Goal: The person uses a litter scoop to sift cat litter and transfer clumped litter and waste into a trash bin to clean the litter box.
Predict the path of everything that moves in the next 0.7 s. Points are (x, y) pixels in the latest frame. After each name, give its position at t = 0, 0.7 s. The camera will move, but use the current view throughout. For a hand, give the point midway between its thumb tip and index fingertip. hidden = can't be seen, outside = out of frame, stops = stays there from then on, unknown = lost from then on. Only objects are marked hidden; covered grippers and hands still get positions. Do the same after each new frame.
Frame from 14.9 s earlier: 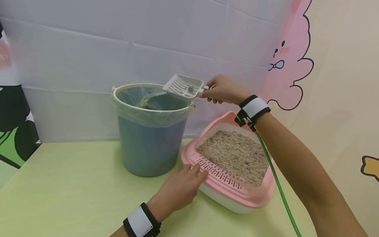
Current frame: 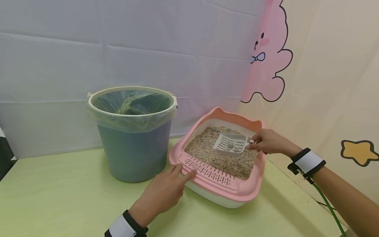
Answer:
white slotted litter scoop: (233, 144) (227, 133)
right hand: (246, 149) (239, 142)

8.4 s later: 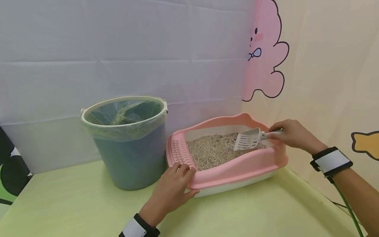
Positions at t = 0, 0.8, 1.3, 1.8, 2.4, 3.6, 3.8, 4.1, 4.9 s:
white slotted litter scoop: (250, 139) (252, 145) (236, 152) (220, 156) (214, 157) (205, 162) (210, 159) (214, 149) (213, 120)
right hand: (261, 136) (258, 141) (244, 145) (228, 149) (221, 148) (211, 157) (219, 151) (225, 144) (224, 127)

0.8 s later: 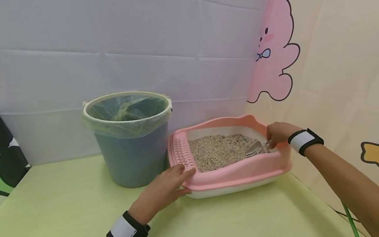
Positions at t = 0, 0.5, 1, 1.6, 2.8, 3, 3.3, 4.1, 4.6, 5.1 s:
white slotted litter scoop: (256, 149) (239, 155) (223, 158) (216, 159) (207, 163) (212, 160) (217, 151) (217, 121) (225, 111) (226, 100)
right hand: (263, 145) (248, 149) (232, 151) (224, 150) (214, 158) (222, 152) (229, 146) (229, 129) (234, 124) (229, 118)

